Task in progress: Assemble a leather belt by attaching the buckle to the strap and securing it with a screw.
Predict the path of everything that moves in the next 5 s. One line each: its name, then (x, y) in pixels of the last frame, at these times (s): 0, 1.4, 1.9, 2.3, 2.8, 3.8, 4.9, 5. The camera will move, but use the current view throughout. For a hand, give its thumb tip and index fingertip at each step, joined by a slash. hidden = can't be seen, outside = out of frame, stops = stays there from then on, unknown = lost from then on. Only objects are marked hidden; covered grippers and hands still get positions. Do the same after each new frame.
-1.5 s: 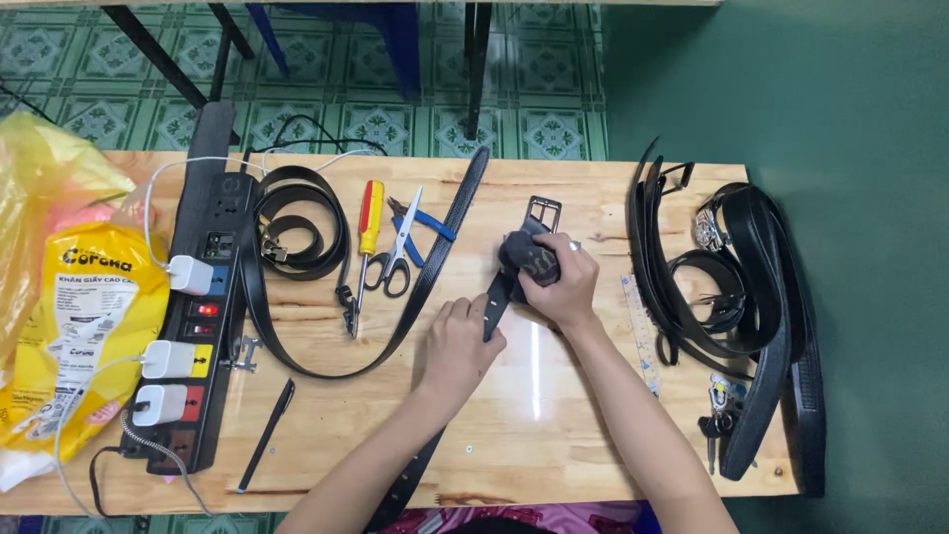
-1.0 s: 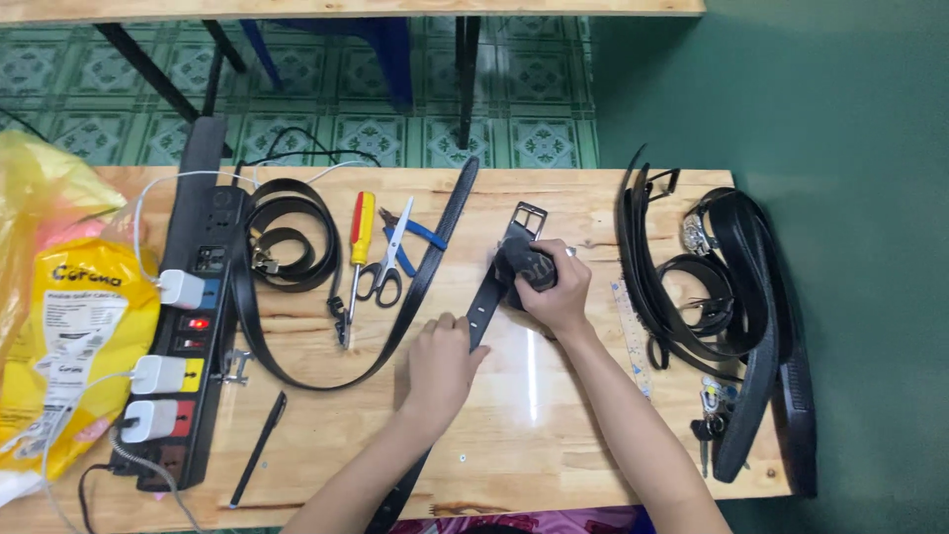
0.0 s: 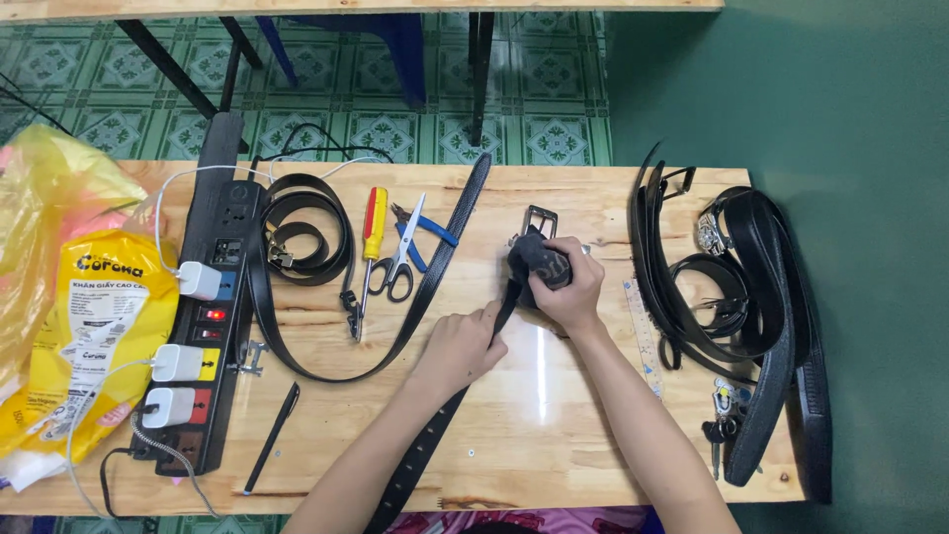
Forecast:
black perforated leather belt with buckle: (449, 406) (458, 393) (449, 402) (453, 396) (453, 399) (456, 395) stops
wadded black polishing cloth: (538, 261) (502, 282) (533, 232) (500, 333) (504, 304) (534, 268) (534, 241) (537, 241)
left hand: (497, 337)/(493, 314) (515, 343)/(477, 304) (517, 367)/(477, 296) (511, 361)/(478, 292) (512, 365)/(473, 262) (516, 363)/(480, 261) (520, 345)/(495, 278) (512, 340)/(497, 293)
right hand: (535, 270)/(544, 248) (511, 297)/(506, 274) (540, 251)/(533, 227) (507, 341)/(497, 322) (505, 318)/(510, 297) (549, 282)/(539, 265) (541, 255)/(543, 238) (540, 253)/(544, 237)

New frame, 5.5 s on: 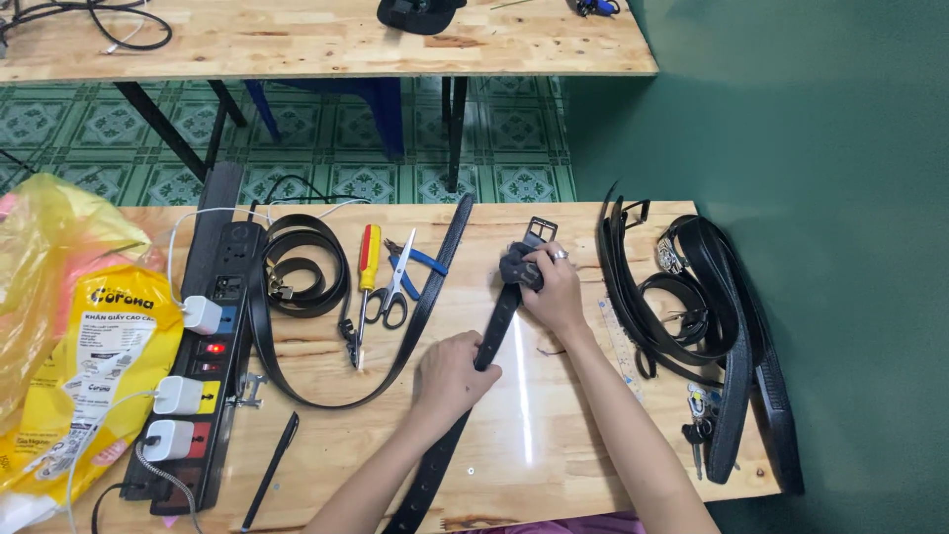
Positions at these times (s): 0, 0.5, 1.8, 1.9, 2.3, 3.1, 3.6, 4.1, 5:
black perforated leather belt with buckle: (461, 408) (460, 401) (460, 383) stops
wadded black polishing cloth: (520, 268) (526, 259) (509, 291) (517, 273) (504, 298) (521, 272) (523, 266) (516, 276) (520, 267)
left hand: (494, 373)/(483, 362) (489, 354)/(497, 326) (494, 311)/(485, 282) (497, 316)/(489, 282) (497, 316)/(485, 268) (492, 317)/(478, 262) (490, 316)/(485, 263) (488, 316)/(488, 270) (490, 319)/(492, 270)
right hand: (522, 279)/(526, 263) (528, 274)/(535, 257) (516, 297)/(510, 277) (526, 282)/(521, 261) (509, 307)/(499, 288) (523, 276)/(507, 261) (525, 275)/(507, 260) (518, 285)/(500, 269) (525, 277)/(505, 259)

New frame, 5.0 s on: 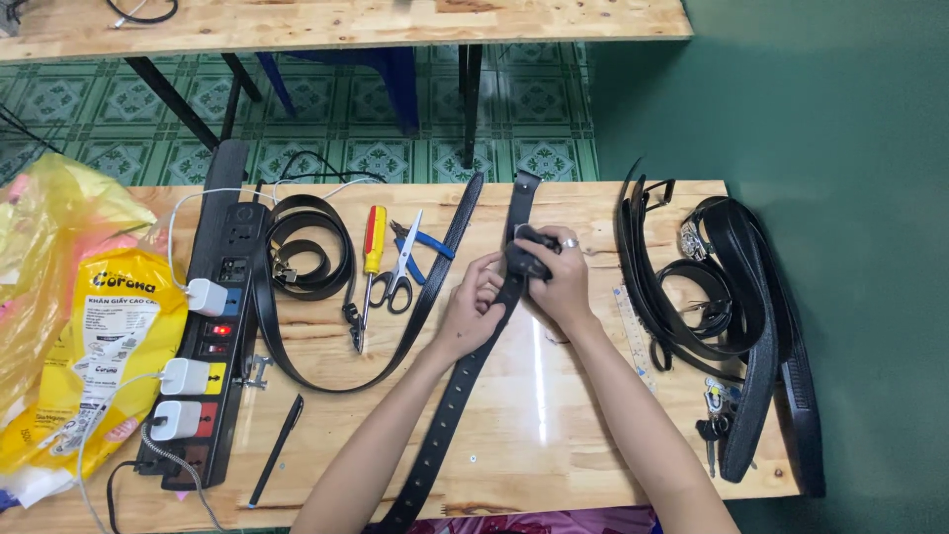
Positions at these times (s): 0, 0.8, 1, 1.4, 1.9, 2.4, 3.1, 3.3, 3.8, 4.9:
wadded black polishing cloth: (529, 254) (531, 257) (520, 272) (532, 255) (529, 263) (518, 275) (526, 256) (518, 271) (522, 266) (518, 277)
right hand: (534, 264)/(513, 245) (533, 263)/(521, 244) (523, 276)/(505, 261) (533, 259)/(523, 242) (529, 273)/(516, 251) (523, 273)/(507, 264) (529, 264)/(519, 246) (519, 276)/(505, 261) (527, 269)/(515, 256) (523, 279)/(509, 264)

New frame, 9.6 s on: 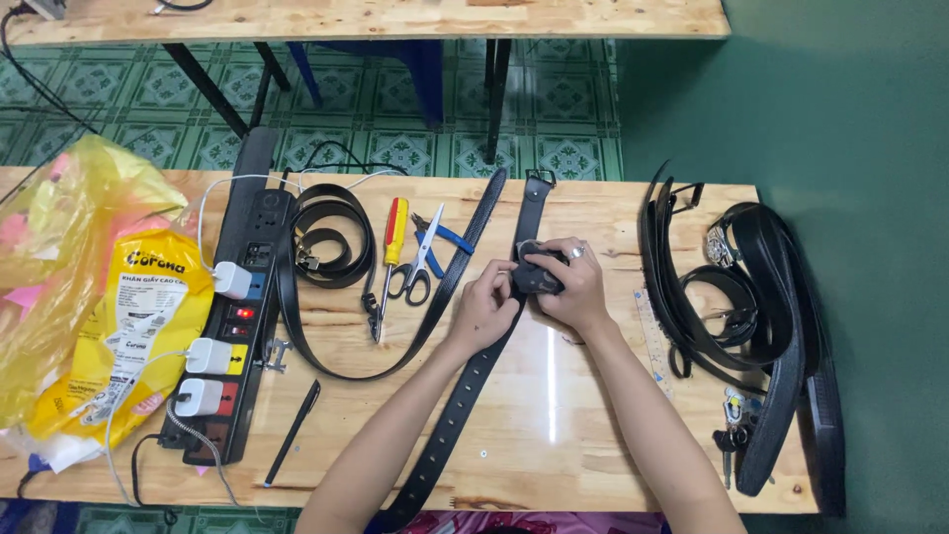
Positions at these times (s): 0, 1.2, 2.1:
wadded black polishing cloth: (537, 273) (537, 276) (557, 264)
right hand: (543, 280)/(527, 262) (538, 283)/(527, 262) (564, 270)/(554, 246)

